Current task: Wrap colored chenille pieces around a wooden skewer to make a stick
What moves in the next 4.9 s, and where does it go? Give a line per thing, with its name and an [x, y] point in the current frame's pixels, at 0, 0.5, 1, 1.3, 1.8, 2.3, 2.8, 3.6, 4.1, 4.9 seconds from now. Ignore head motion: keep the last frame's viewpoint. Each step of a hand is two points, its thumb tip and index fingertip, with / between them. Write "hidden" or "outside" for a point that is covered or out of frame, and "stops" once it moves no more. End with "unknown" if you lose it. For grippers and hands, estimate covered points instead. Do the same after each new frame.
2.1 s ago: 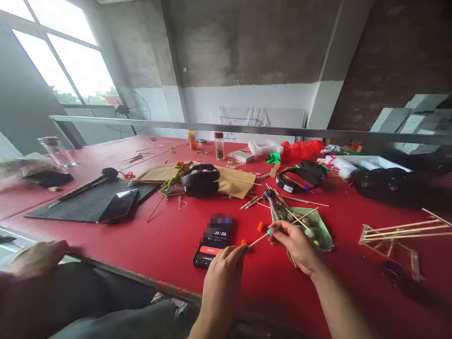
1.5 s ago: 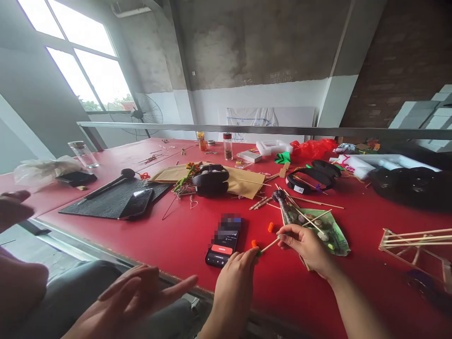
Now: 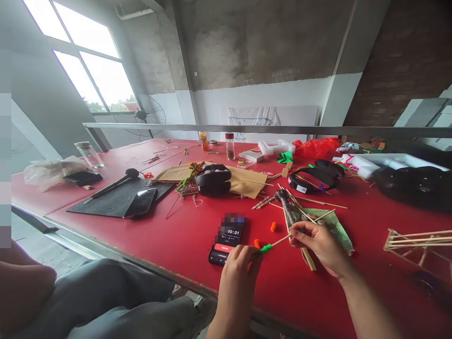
wooden skewer with yellow and green chenille: [268, 247] [267, 249] [260, 250] [259, 252] [250, 268] [249, 271] [253, 271] [253, 268] [253, 272] [257, 271]
teal chenille coil: [291, 234] [290, 236] [286, 239] [283, 241] [277, 260] [277, 265] [279, 262] [276, 261] [277, 266] [277, 266]
left hand: [257, 254]/[261, 256] [256, 256]/[258, 257] [252, 259]/[252, 250] [247, 258]/[248, 261] [241, 268]/[240, 282] [241, 272]/[239, 284] [244, 276]/[241, 279] [247, 271]/[242, 278] [248, 267]/[240, 293] [252, 278]/[250, 281]
right hand: [292, 231]/[290, 232] [292, 234]/[289, 235] [288, 237]/[285, 238] [283, 245]/[282, 241] [275, 266]/[275, 261] [276, 265]/[271, 263] [278, 261]/[274, 265] [284, 261]/[280, 256] [285, 267]/[284, 264] [280, 263]/[278, 270]

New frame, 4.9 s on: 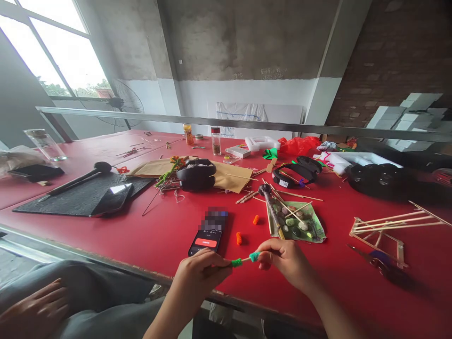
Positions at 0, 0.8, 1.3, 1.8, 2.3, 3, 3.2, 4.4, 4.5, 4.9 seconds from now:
wooden skewer with yellow and green chenille: [236, 263] [238, 264] [237, 264] [236, 259] [235, 257] [231, 255] [226, 242] [232, 251] [232, 251] [233, 261]
teal chenille coil: [255, 256] [250, 259] [248, 260] [248, 256] [247, 253] hidden hidden hidden hidden [233, 261]
orange chenille coil: [239, 238] [239, 238] [239, 238] [239, 238] [239, 238] [239, 238] [237, 232] [244, 246] [244, 245] [245, 250]
left hand: [230, 269]/[229, 273] [236, 267]/[234, 271] [236, 270]/[238, 270] [232, 263]/[233, 267] [232, 261]/[236, 259] [223, 256]/[229, 256] [223, 256]/[227, 253] [226, 257]/[231, 255] [227, 256]/[232, 255] [228, 259]/[233, 281]
right hand: [258, 253]/[256, 260] [254, 260]/[248, 258] [253, 259]/[248, 260] [255, 256]/[249, 255] [252, 253]/[253, 255] [250, 234]/[243, 231] [239, 248]/[235, 244] [246, 245]/[244, 245] [246, 244]/[243, 245] [249, 249]/[243, 251]

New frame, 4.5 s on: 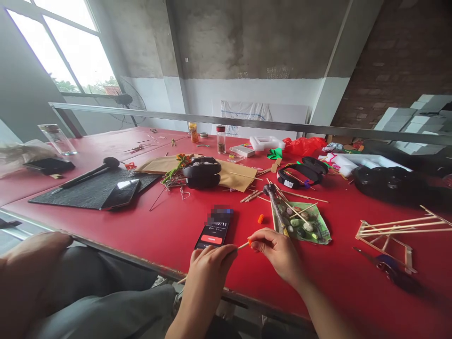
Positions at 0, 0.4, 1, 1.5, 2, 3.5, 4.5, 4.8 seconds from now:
wooden skewer with yellow and green chenille: [238, 248] [239, 258] [239, 261] [235, 246] [235, 248] [239, 240] stops
teal chenille coil: hidden [239, 258] [245, 250] [249, 243] [250, 243] [255, 238] [254, 240] [253, 243]
orange chenille coil: [251, 243] [253, 247] [260, 242] [265, 239] [264, 239] [267, 237] [265, 241] [263, 242]
left hand: [234, 252]/[238, 252] [235, 256]/[239, 278] [241, 260]/[246, 280] [224, 250]/[226, 249] [225, 250]/[224, 261] [214, 237]/[216, 233] [212, 239]/[213, 250] [211, 239]/[213, 255]
right hand: [252, 242]/[249, 242] [255, 247]/[250, 248] [254, 258]/[246, 263] [264, 244]/[261, 237] [270, 242]/[269, 240] [269, 239]/[265, 236] [265, 243]/[260, 239] [264, 244]/[259, 242]

